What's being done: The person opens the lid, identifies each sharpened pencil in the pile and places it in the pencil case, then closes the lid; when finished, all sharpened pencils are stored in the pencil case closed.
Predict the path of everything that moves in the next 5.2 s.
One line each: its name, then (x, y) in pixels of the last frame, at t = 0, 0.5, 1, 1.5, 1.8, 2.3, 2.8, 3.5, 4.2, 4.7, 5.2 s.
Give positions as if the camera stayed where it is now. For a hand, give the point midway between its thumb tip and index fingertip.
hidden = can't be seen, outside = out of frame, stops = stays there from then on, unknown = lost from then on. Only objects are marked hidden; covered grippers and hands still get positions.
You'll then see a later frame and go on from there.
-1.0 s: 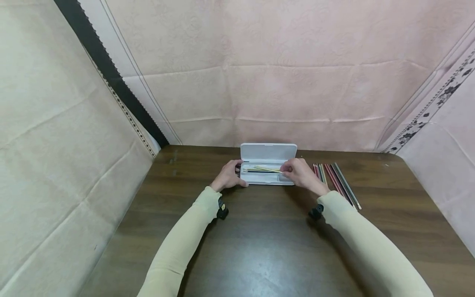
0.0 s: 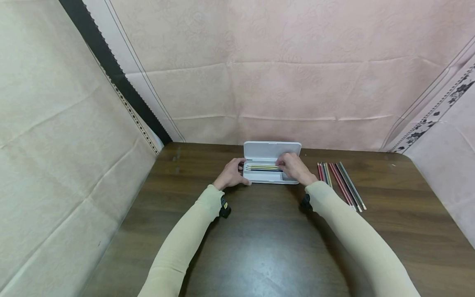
right hand: (275, 167) (275, 167) (276, 167) (282, 166) (291, 169) (304, 173) (321, 180) (329, 189) stops

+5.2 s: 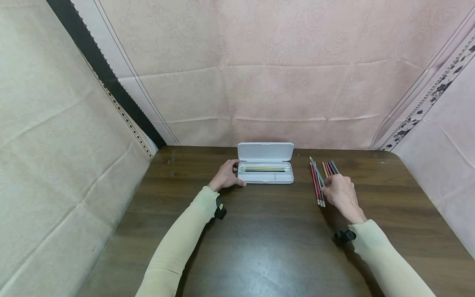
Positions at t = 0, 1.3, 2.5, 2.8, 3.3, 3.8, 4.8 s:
light blue pencil: (320, 177) (281, 172) (263, 165) stops
right hand: (321, 188) (292, 179) (274, 166) (273, 166) (273, 164) (273, 164) (282, 162)

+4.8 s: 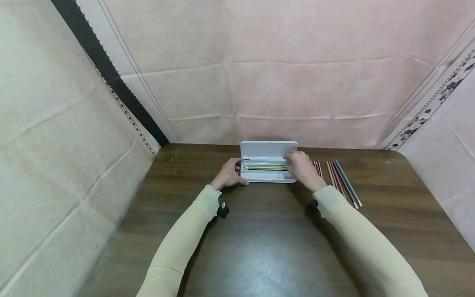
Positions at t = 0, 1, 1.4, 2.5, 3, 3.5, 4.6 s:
red pencil: (319, 177) (319, 177) (319, 177) (322, 181) (322, 181) (319, 177) (291, 173)
right hand: (285, 161) (313, 180) (319, 187) (322, 190) (321, 192) (317, 189) (299, 183)

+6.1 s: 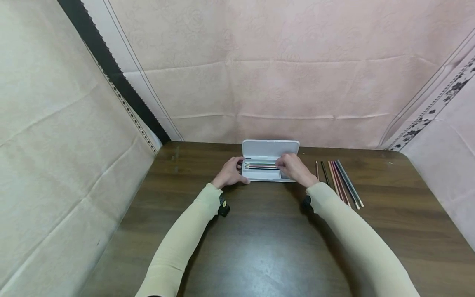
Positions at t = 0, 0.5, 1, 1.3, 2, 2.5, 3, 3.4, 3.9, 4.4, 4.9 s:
pink pencil: (318, 173) (318, 173) (318, 173) (318, 173) (318, 173) (318, 173) (318, 173) (323, 185) (325, 187) stops
right hand: (276, 167) (276, 167) (277, 165) (283, 163) (303, 170) (312, 180) (313, 187) stops

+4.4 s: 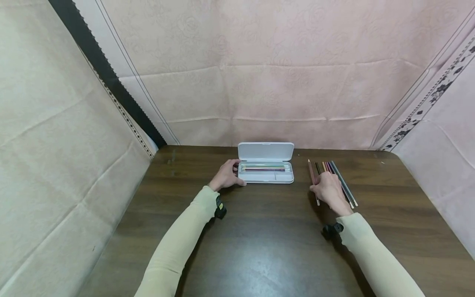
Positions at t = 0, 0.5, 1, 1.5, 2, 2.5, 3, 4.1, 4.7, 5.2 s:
pink pencil: (313, 181) (312, 182) (304, 182) (290, 177) (275, 174) (265, 167) stops
right hand: (310, 188) (310, 189) (305, 189) (295, 184) (282, 178) (275, 169) (270, 166) (269, 165) (274, 162) (290, 145)

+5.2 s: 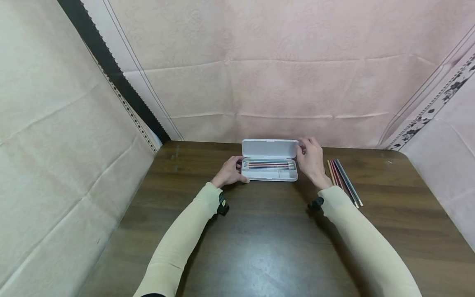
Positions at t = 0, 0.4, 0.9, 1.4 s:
right hand: (295, 143) (293, 144) (292, 154) (289, 164)

